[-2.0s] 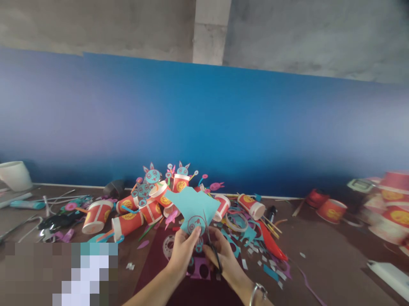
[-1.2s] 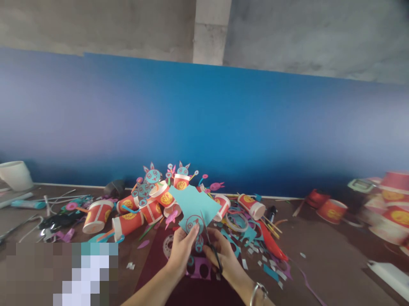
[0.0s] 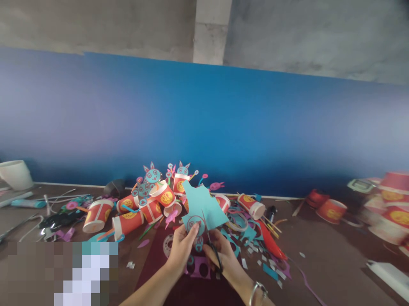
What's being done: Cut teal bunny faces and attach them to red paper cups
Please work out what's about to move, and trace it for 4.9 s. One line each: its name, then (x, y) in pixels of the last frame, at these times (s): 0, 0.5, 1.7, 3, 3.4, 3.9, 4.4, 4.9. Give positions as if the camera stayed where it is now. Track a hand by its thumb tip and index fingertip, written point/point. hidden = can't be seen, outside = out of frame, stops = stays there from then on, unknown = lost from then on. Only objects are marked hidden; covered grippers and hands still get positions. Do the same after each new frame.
teal paper sheet: (204, 204) (206, 205) (212, 210) (215, 212) (219, 216) stops
left hand: (199, 224)/(198, 234) (198, 223)/(201, 225) (200, 225)/(198, 231) (201, 225)/(197, 235) (203, 228)/(197, 238) (200, 224)/(196, 234) (202, 225)/(200, 233) (202, 225)/(200, 233)
right hand: (200, 245)/(204, 237) (200, 246)/(202, 236) (198, 248)/(210, 253) (202, 245)/(204, 248) (203, 245)/(205, 249) (201, 244)/(201, 247) (201, 244)/(202, 249) (200, 245)/(204, 250)

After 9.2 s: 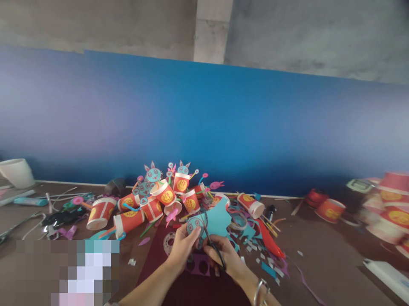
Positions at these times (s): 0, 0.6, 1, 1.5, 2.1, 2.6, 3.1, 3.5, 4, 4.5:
left hand: (201, 225)/(198, 234) (201, 226)/(199, 233) (202, 226)/(200, 231) (203, 228)/(201, 233) (201, 225)/(198, 232) (201, 225)/(199, 232) (202, 227)/(200, 230) stops

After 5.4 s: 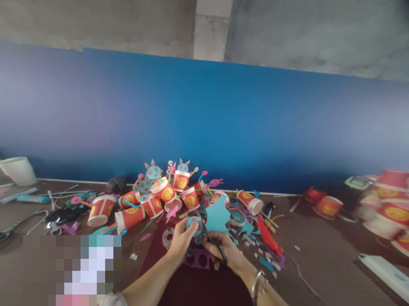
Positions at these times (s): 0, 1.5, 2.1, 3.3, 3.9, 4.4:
black scissors: (212, 240) (214, 241) (215, 239) (215, 235) (212, 248) (223, 243)
teal bunny face: (194, 226) (194, 228) (194, 228) (188, 246) (190, 254) (191, 260)
left hand: (199, 221)/(200, 224) (201, 225)/(200, 228) (201, 224)/(199, 227) (189, 249)/(192, 237) (195, 275)/(199, 262) (184, 262)/(194, 247)
right hand: (202, 244)/(203, 246) (207, 249)/(208, 251) (209, 248)/(209, 251) (214, 241)/(214, 234) (213, 249)/(213, 245) (221, 252)/(225, 243)

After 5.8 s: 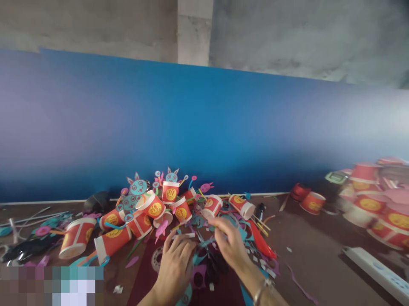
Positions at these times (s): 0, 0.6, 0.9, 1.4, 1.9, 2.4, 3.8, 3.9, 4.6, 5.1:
red paper cup with straws: (212, 207) (214, 209) (216, 209) (195, 235) (187, 239) (173, 247) (185, 261) (188, 251) (183, 245) (178, 244)
left hand: (192, 250)/(201, 247) (193, 245)/(200, 240) (199, 241)/(205, 221) (201, 250)/(196, 225) (195, 253)/(189, 229) (179, 257)/(171, 239) (163, 256)/(169, 241) unknown
right hand: (216, 228)/(209, 223) (214, 218)/(225, 196) (218, 221)/(228, 202) (206, 226)/(207, 202) (197, 224)/(194, 216) (199, 257)/(192, 238) (190, 266)/(184, 242) (194, 248)/(189, 232) (189, 243)/(192, 230) (202, 243)/(194, 230)

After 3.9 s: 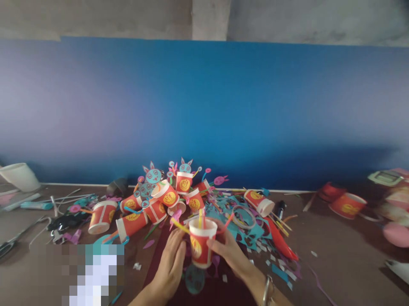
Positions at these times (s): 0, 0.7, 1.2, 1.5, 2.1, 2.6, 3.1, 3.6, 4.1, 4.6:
red paper cup with straws: (202, 242) (197, 236) (191, 233) (190, 230) (192, 235) (196, 235) (195, 228) (191, 229) (202, 229) (216, 230)
white tape roll: (243, 218) (243, 218) (243, 218) (243, 218) (243, 218) (243, 218) (243, 218) (243, 218) (242, 214) (229, 205)
right hand: (209, 241)/(203, 224) (203, 235)/(206, 221) (216, 236)/(208, 222) (210, 242)/(204, 231) (210, 247)/(209, 245) (214, 239)/(207, 234) (214, 236)/(207, 232) (216, 249)/(200, 246) (244, 225)/(241, 224) (228, 217)/(228, 221)

